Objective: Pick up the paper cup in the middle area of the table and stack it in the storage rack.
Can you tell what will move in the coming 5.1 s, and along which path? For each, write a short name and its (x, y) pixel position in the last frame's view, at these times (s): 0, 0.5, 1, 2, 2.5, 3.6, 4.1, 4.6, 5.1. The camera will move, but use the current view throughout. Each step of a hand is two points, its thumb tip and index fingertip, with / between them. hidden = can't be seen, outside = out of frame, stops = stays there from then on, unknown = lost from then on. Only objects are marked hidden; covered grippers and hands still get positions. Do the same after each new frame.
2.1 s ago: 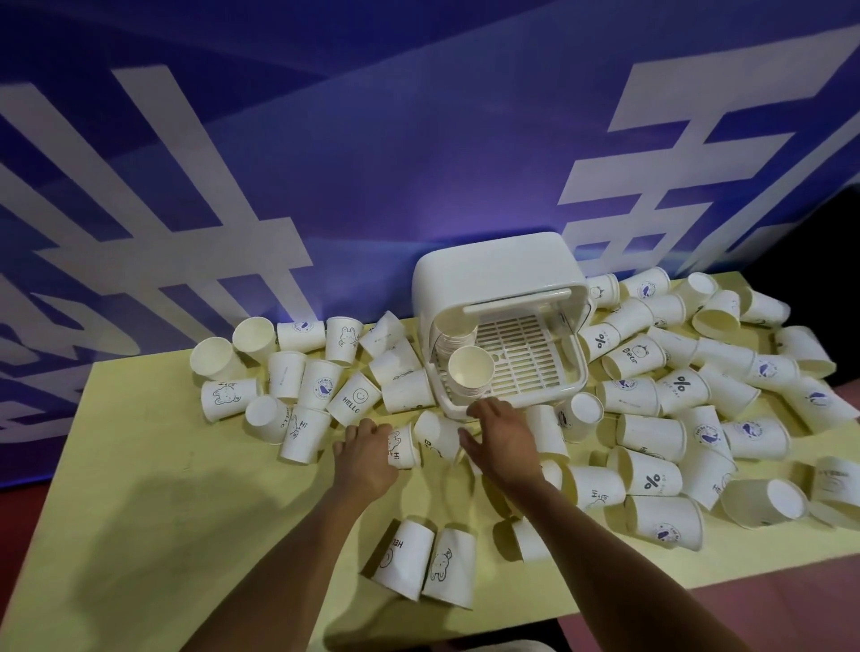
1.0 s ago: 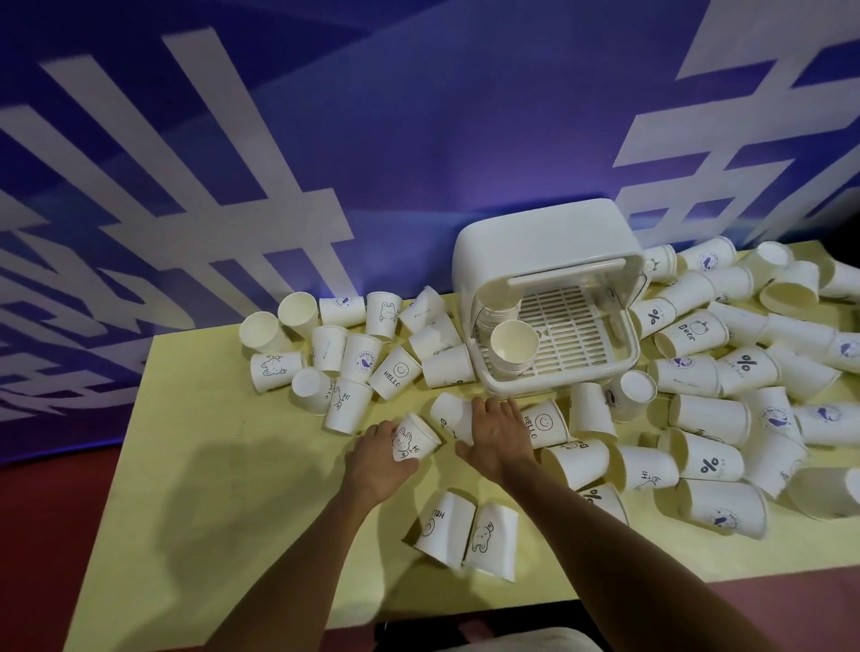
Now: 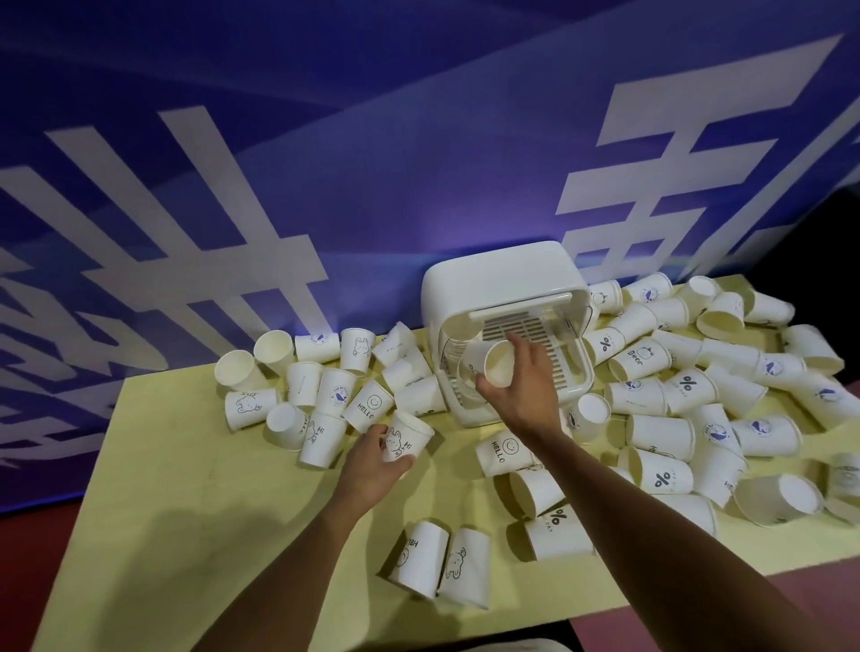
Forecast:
paper cup with animal drawing: (404, 438) (396, 442) (429, 409) (482, 366) (477, 373) stops
paper cup with animal drawing: (466, 566) (466, 566) (466, 566) (466, 566) (466, 566) (461, 574) (442, 566) (438, 546) (483, 382)
paper cup with black lettering: (421, 558) (421, 558) (421, 558) (421, 558) (421, 558) (416, 559) (399, 541) (387, 514) (391, 441)
left hand: (412, 457)/(390, 431) (404, 464)/(385, 437) (439, 423)/(420, 397) (428, 467)/(415, 442) (440, 512)/(420, 481) (433, 549)/(414, 513) (412, 531)/(396, 501) (399, 501)/(380, 479) (392, 427)/(372, 410)
right hand: (478, 375)/(508, 335) (468, 383)/(495, 349) (442, 397)/(458, 386) (473, 382)/(497, 353) (475, 440)/(484, 409) (482, 574)/(448, 534) (464, 565)/(437, 522) (451, 565)/(439, 517) (472, 408)/(496, 360)

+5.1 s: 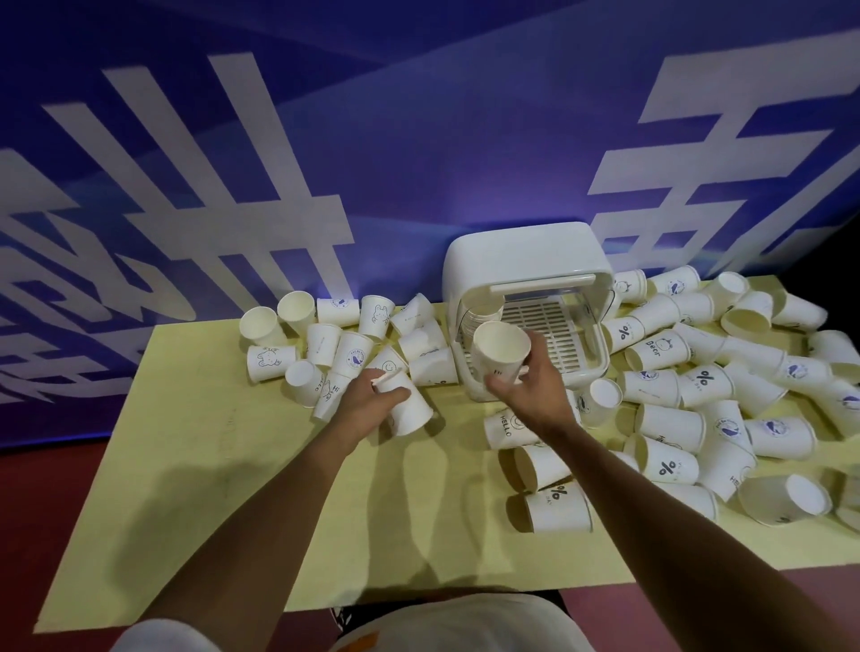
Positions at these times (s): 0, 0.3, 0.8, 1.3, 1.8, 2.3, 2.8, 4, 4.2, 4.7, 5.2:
paper cup with animal drawing: (499, 352) (517, 314) (503, 332) (498, 337) (498, 337) hidden hidden hidden hidden hidden hidden
paper cup with black lettering: (403, 402) (416, 397) (427, 378) (453, 358) (524, 312) (500, 336) stops
paper cup with animal drawing: (332, 397) (332, 397) (332, 397) (332, 397) (332, 397) (332, 397) (332, 397) (334, 392) (329, 395) (363, 396) (514, 385)
HELLO smiley paper cup: (304, 380) (304, 380) (304, 380) (304, 380) (304, 380) (304, 380) (304, 380) (302, 376) (296, 382) (320, 389) (452, 398)
left hand: (406, 389)/(387, 372) (412, 386)/(395, 375) (417, 381)/(400, 378) (441, 373)/(436, 363) (441, 388)/(436, 386) (438, 404)/(429, 405) (418, 412)/(410, 412) (317, 382)/(296, 364) (310, 385)/(290, 373) (319, 376)/(307, 381) (439, 397)/(432, 394)
right hand: (485, 376)/(513, 333) (494, 336)/(527, 292) (488, 351)/(519, 302) (469, 351)/(482, 341) (505, 325)/(537, 286) (488, 354)/(515, 315) (485, 358)/(515, 326) (320, 398)/(353, 395) (315, 402)/(338, 393) (358, 408)/(365, 404) (504, 408)/(510, 373)

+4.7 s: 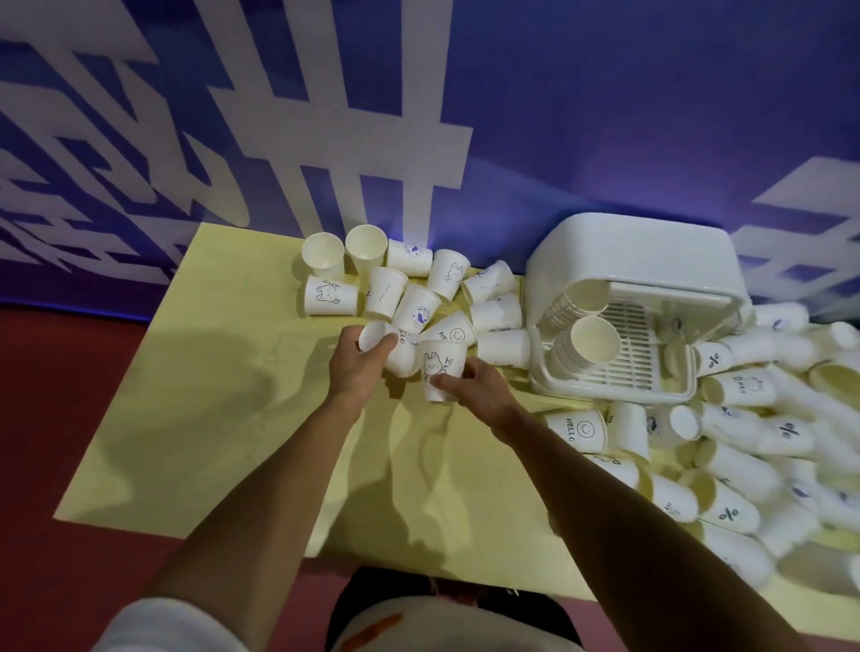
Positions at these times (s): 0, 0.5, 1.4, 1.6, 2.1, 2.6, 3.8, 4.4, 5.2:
paper cup with animal drawing: (442, 370) (626, 407) (645, 349) (638, 355) (652, 361) (652, 361) hidden hidden hidden
HELLO smiley paper cup: (390, 347) (533, 392) (540, 413) (532, 415) (564, 414) (630, 408) (621, 355) (630, 356) (630, 356)
left hand: (394, 334)/(375, 333) (520, 389)/(511, 383) (537, 431)/(535, 418) (535, 440)/(532, 421) (573, 443)/(550, 409) (633, 446)/(612, 397) (606, 368)/(567, 321) (565, 379)/(526, 340) (395, 348)/(365, 328)
right hand: (433, 380)/(438, 376) (603, 425)/(616, 387) (619, 375)/(653, 338) (610, 376)/(645, 335) (638, 381)/(663, 353) (634, 412)/(637, 383) (609, 376)/(636, 342) (603, 366)/(609, 346) (437, 327)/(447, 299)

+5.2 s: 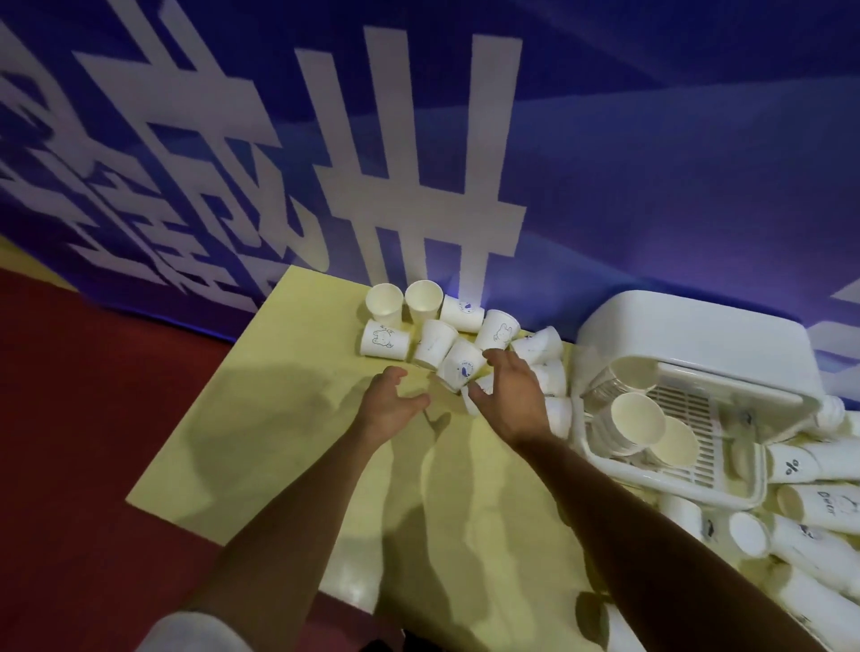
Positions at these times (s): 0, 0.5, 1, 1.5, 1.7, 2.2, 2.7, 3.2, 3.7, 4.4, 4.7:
white paper cup: (384, 304) (384, 304) (380, 299) (382, 288) (406, 287) (545, 337) (743, 458) (711, 444) (712, 456) (712, 456) hidden
paper cup with animal drawing: (386, 341) (386, 341) (389, 345) (376, 352) (386, 349) (487, 386) (571, 450) (580, 474) (627, 502) (731, 452) (701, 431)
left hand: (430, 397)/(406, 373) (385, 348)/(347, 339) (385, 329)/(352, 329) (371, 338)/(338, 340) (385, 337)/(348, 329) (504, 391)/(473, 358) (598, 465)/(565, 407) (608, 495)/(580, 447) (667, 525)/(636, 474) (667, 522)/(640, 477) (618, 508)/(603, 477)
right hand: (471, 382)/(485, 357) (396, 332)/(412, 303) (371, 313)/(390, 278) (370, 303)/(392, 271) (390, 300)/(416, 270) (523, 348)/(555, 313) (732, 451)/(754, 423) (682, 455)/(724, 421) (667, 491)/(668, 476) (747, 453)/(767, 441) (699, 442)/(732, 419)

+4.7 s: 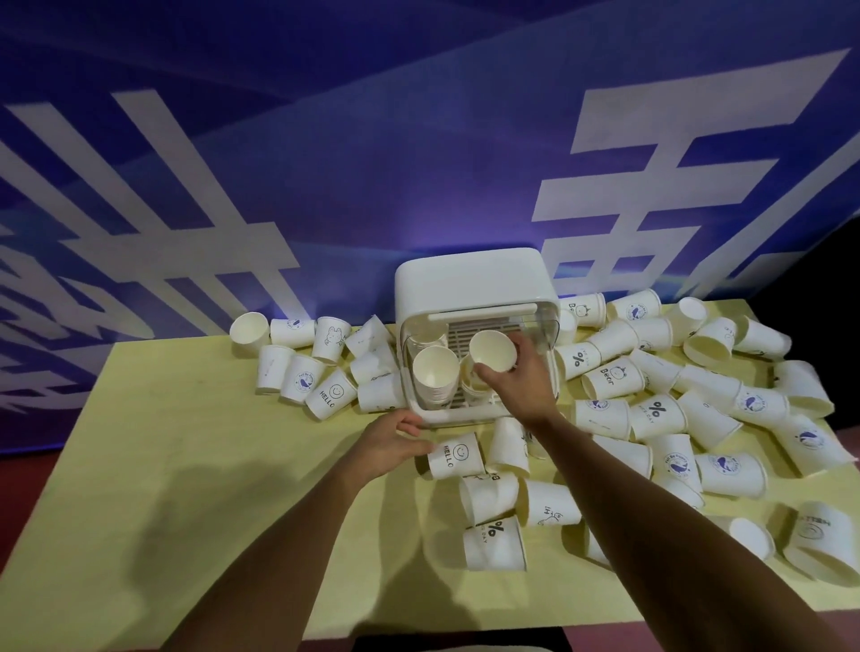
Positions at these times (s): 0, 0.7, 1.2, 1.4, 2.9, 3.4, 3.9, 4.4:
paper cup with blue logo: (274, 368) (274, 368) (274, 368) (274, 368) (315, 387) (395, 430) (419, 429) (432, 431)
paper cup with blue logo: (302, 378) (302, 378) (302, 378) (301, 380) (350, 380) (456, 412) (490, 354) (479, 371)
left hand: (436, 447)/(426, 426) (377, 425)/(370, 412) (281, 412)/(268, 404) (267, 401)/(253, 394) (330, 408)/(316, 396) (408, 460)/(391, 435) (429, 466)/(412, 436) (438, 469)/(423, 437)
right hand: (475, 367)/(501, 339) (395, 364)/(403, 349) (307, 392)/(326, 362) (294, 381)/(315, 362) (326, 388)/(355, 348) (442, 412)/(470, 373) (478, 370)/(501, 330) (475, 383)/(493, 361)

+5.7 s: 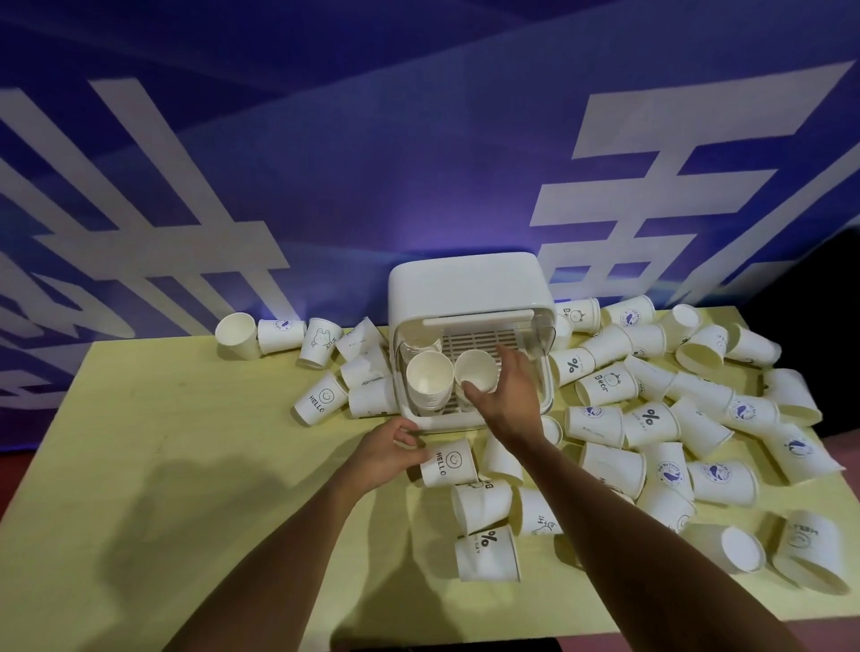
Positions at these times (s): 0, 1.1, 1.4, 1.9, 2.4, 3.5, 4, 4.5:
HELLO smiley paper cup: (320, 399) (320, 399) (320, 399) (319, 386) (311, 399) (462, 403) (488, 358) (476, 373)
white paper cup: (238, 336) (238, 336) (238, 336) (235, 334) (236, 339) (376, 449) (396, 437) (408, 439)
left hand: (432, 455)/(420, 433) (269, 434)/(256, 425) (253, 404)/(238, 397) (254, 348)/(211, 335) (254, 341)/(220, 331) (390, 444)/(371, 425) (409, 444)/(390, 415) (419, 447)/(401, 422)
right hand: (465, 383)/(498, 348) (303, 418)/(322, 397) (299, 410)/(321, 412) (300, 382)/(316, 392) (289, 402)/(314, 397) (454, 421)/(467, 395) (475, 382)/(500, 347) (472, 395)/(497, 359)

